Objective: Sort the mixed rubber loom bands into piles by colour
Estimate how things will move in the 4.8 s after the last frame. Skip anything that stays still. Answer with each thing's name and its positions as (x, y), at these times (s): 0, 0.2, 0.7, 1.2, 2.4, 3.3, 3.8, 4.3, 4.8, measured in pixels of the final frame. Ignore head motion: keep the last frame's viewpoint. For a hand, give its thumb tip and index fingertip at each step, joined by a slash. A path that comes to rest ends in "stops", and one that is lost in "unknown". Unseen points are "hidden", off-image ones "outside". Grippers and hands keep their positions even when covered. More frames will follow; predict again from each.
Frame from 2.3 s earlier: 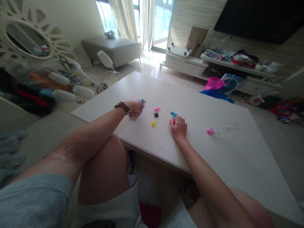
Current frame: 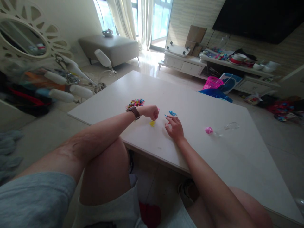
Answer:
left hand: (153, 121)/(156, 120) (152, 123)/(156, 121) (155, 120)/(157, 119) (155, 119)/(157, 118) (155, 116)/(156, 117) (138, 114)/(139, 111) (141, 108)/(140, 107) (159, 113)/(159, 113) (161, 115)/(163, 116)
right hand: (166, 124)/(165, 117) (167, 123)/(165, 117) (173, 120)/(173, 115) (173, 120)/(171, 120) (171, 120)/(170, 117) (172, 120)/(171, 118) (171, 120)/(170, 119) (165, 124)/(164, 121) (164, 126)/(162, 120)

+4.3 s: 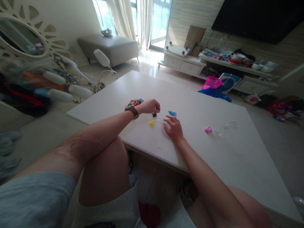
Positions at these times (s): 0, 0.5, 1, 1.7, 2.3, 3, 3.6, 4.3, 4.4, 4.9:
red loom band: hidden (163, 115) (163, 117) (170, 118) hidden hidden hidden hidden hidden hidden
black loom band: hidden hidden hidden hidden hidden hidden hidden (146, 109) (150, 112) (158, 117)
left hand: (159, 113)/(158, 113) (161, 115)/(162, 116) (161, 117)/(163, 117) (157, 108)/(159, 107) (156, 106)/(157, 105) (138, 110)/(137, 108) (137, 110)/(136, 108) (146, 111)/(146, 109) (149, 113)/(149, 111) (157, 118)/(159, 116)
right hand: (165, 124)/(163, 121) (164, 125)/(162, 120) (164, 125)/(162, 118) (172, 120)/(169, 120) (175, 118)/(172, 121) (174, 118)/(171, 122) (174, 118)/(171, 122) (172, 119)/(169, 123) (169, 121)/(167, 123) (164, 126)/(162, 121)

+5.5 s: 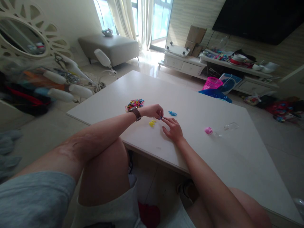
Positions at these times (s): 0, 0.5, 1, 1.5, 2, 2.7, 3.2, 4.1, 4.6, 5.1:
black loom band: (161, 118) (161, 118) (161, 118) (161, 118) (161, 118) (160, 117) (154, 114) hidden hidden hidden
left hand: (160, 118)/(162, 118) (161, 119)/(162, 117) (161, 119)/(161, 118) (161, 119)/(162, 117) (161, 118)/(161, 118) (160, 117)/(161, 116) (152, 114)/(154, 113) (158, 118)/(159, 118) stops

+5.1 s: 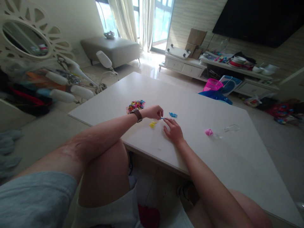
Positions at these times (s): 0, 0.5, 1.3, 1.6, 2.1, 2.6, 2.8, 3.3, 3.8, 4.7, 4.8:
blue loom band: (162, 118) (162, 117) (163, 118) (163, 118) (163, 118) (170, 116) (171, 114) hidden hidden hidden hidden
left hand: (159, 119)/(161, 118) (158, 119)/(161, 118) (160, 119)/(162, 118) (160, 119)/(162, 119) (160, 119)/(163, 119) (161, 119)/(163, 117) (161, 117)/(162, 116) (153, 109)/(154, 107) (140, 103)/(139, 100) (136, 105)/(135, 102) (135, 104)/(133, 101)
right hand: (165, 126)/(162, 119) (166, 126)/(163, 118) (164, 128)/(162, 119) (164, 128)/(161, 120) (164, 128)/(161, 120) (171, 122)/(170, 116) (172, 121)/(174, 115) (172, 122)/(173, 117) (172, 122)/(171, 118) stops

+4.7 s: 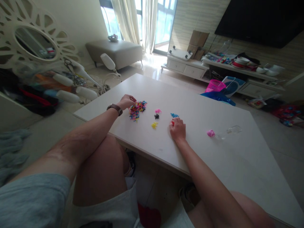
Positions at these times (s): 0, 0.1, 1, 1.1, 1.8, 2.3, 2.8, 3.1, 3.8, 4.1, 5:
left hand: (137, 106)/(136, 103) (136, 105)/(135, 102) (139, 107)/(136, 104) (139, 106)/(136, 104) (139, 108)/(138, 105) (139, 109)/(139, 107) (140, 107)/(138, 106) (140, 107)/(139, 106) (142, 105)/(139, 104) (142, 106)/(139, 104) (143, 110)/(142, 108)

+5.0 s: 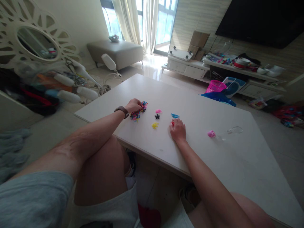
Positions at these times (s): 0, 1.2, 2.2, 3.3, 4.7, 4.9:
pink loom band: hidden hidden hidden (141, 103) (151, 106) (156, 111)
left hand: (144, 110)/(143, 108) (141, 105)/(140, 104) (141, 105)/(141, 103) (141, 105)/(141, 103) (150, 108)/(150, 106) (155, 111)/(155, 110)

